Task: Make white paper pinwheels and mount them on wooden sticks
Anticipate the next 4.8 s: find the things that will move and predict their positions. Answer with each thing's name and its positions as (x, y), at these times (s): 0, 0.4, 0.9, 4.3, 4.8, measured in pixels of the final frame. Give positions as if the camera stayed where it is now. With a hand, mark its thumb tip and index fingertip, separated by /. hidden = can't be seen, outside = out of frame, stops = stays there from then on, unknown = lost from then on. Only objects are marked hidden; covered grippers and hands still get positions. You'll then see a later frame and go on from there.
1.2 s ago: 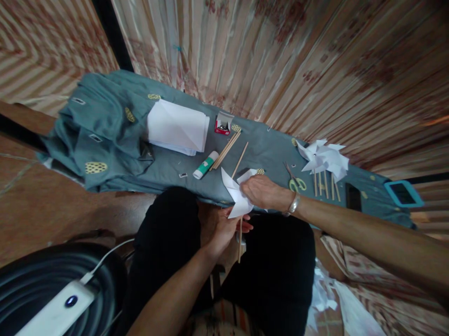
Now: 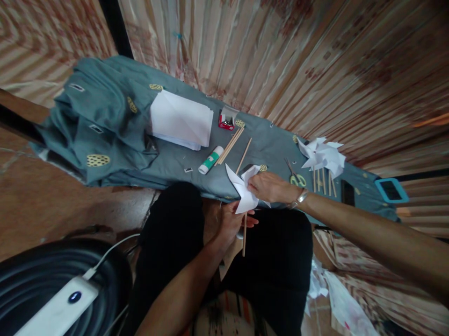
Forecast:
white paper pinwheel on a wooden stick: (244, 189) (243, 189) (242, 189) (253, 186) (286, 150)
left hand: (254, 205)/(251, 204) (253, 204)/(250, 208) (252, 205)/(250, 209) (260, 206)/(255, 205) (298, 179)/(282, 179)
right hand: (249, 186)/(254, 188) (250, 191)/(251, 191) (248, 192)/(248, 192) (281, 190)/(275, 199) (303, 179)/(287, 189)

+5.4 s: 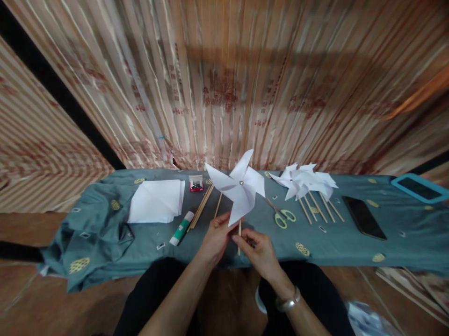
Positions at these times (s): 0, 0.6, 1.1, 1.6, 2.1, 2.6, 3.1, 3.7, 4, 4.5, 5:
white paper pinwheel on a wooden stick: (241, 186) (243, 182) (257, 192) (252, 188) (257, 191) stops
left hand: (244, 218)/(243, 216) (243, 218)/(240, 213) (252, 229)/(245, 222) (247, 224)/(242, 218) (252, 228)/(246, 222) (252, 230)/(246, 223) (250, 228)/(244, 221) (251, 228)/(245, 222) stops
right hand: (233, 236)/(237, 247) (274, 209)/(270, 212) (280, 206)/(276, 196) (263, 217)/(255, 220) (260, 216)/(260, 221) (290, 206)/(285, 207) (276, 212)/(272, 213) (277, 212)/(271, 218) (277, 209)/(274, 199) (271, 214)/(267, 211) (287, 212)/(285, 215)

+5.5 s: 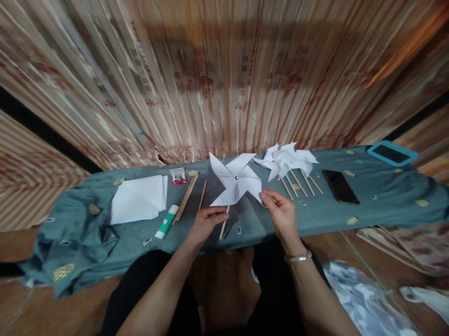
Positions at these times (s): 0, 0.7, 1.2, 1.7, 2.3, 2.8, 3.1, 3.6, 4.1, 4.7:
white paper pinwheel on a wooden stick: (236, 179) (229, 177) (234, 180) (230, 177) (235, 181) (233, 180) (231, 179) (234, 174) (268, 150) (276, 164)
left hand: (231, 216)/(228, 210) (228, 212)/(227, 207) (230, 216)/(227, 211) (230, 213)/(225, 208) (231, 216)/(227, 211) (231, 216)/(228, 211) (230, 214)/(227, 210) (231, 212)/(229, 205) (225, 211)/(223, 203) (222, 212)/(220, 205)
right hand: (259, 194)/(260, 193) (233, 209)/(230, 212) (258, 194)/(258, 193) (235, 203)/(236, 209) (269, 193)/(267, 192) (253, 199)/(251, 202) (229, 214)/(228, 219) (227, 219)/(228, 226) (271, 189)/(274, 195) (282, 190)/(287, 197)

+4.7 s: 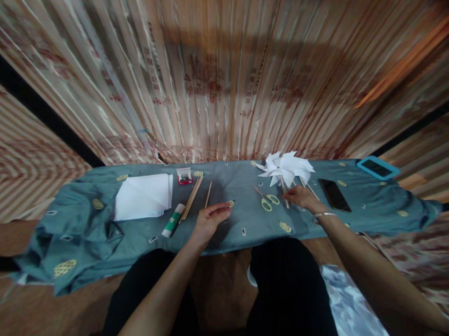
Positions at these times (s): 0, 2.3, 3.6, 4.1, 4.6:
white square sheet of paper: (143, 196) (144, 199) (151, 195) (152, 196) (160, 183)
left hand: (233, 212)/(230, 206) (216, 240)/(219, 241) (220, 245)/(222, 243) (221, 245)/(221, 245) unknown
right hand: (284, 195)/(288, 202) (133, 220)/(137, 221) (145, 206)/(150, 208) (143, 207)/(149, 209) (157, 189)/(165, 192)

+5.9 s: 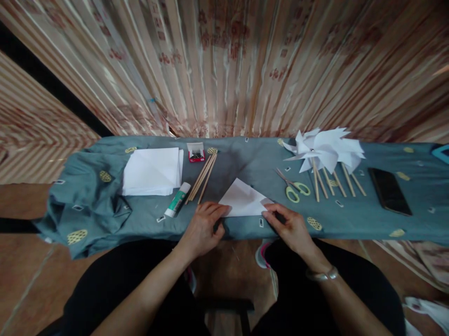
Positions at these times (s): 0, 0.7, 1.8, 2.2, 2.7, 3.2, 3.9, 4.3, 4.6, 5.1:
left hand: (219, 223)/(230, 208) (219, 210)/(223, 193) (225, 208)/(229, 204) (240, 204)/(244, 196) (240, 203)/(244, 196) (228, 205)/(235, 194) (205, 213)/(217, 199) (217, 212)/(221, 198) (218, 211)/(222, 202) (231, 220)/(230, 205)
right hand: (264, 213)/(262, 213) (251, 191)/(251, 193) (253, 191)/(253, 193) (253, 191)/(253, 193) (245, 200)/(250, 186) (261, 202)/(266, 188) (275, 203)/(270, 192) (254, 199)/(258, 185) (250, 198)/(249, 189) (264, 201)/(259, 201)

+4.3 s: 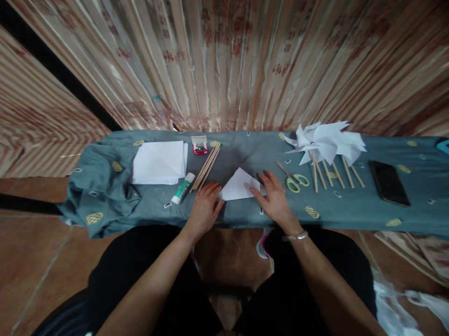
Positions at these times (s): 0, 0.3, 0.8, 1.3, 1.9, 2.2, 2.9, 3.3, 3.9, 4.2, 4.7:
white square sheet of paper: (239, 186) (239, 187) (244, 189) (245, 185) (250, 192) (248, 198) (247, 192) stops
left hand: (219, 200)/(223, 188) (220, 199)/(223, 191) (232, 207)/(231, 193) (231, 195)/(229, 187) (227, 203)/(242, 195) (235, 209)/(241, 211) (236, 199)/(237, 199) (232, 193)/(232, 186) (249, 212)/(252, 195) (250, 213)/(252, 193) unknown
right hand: (254, 189)/(258, 176) (250, 187)/(250, 179) (263, 189)/(258, 190) (265, 203)/(259, 190) (251, 212)/(243, 205) (255, 220)/(244, 213) (259, 195)/(259, 200) (257, 191)/(260, 195) stops

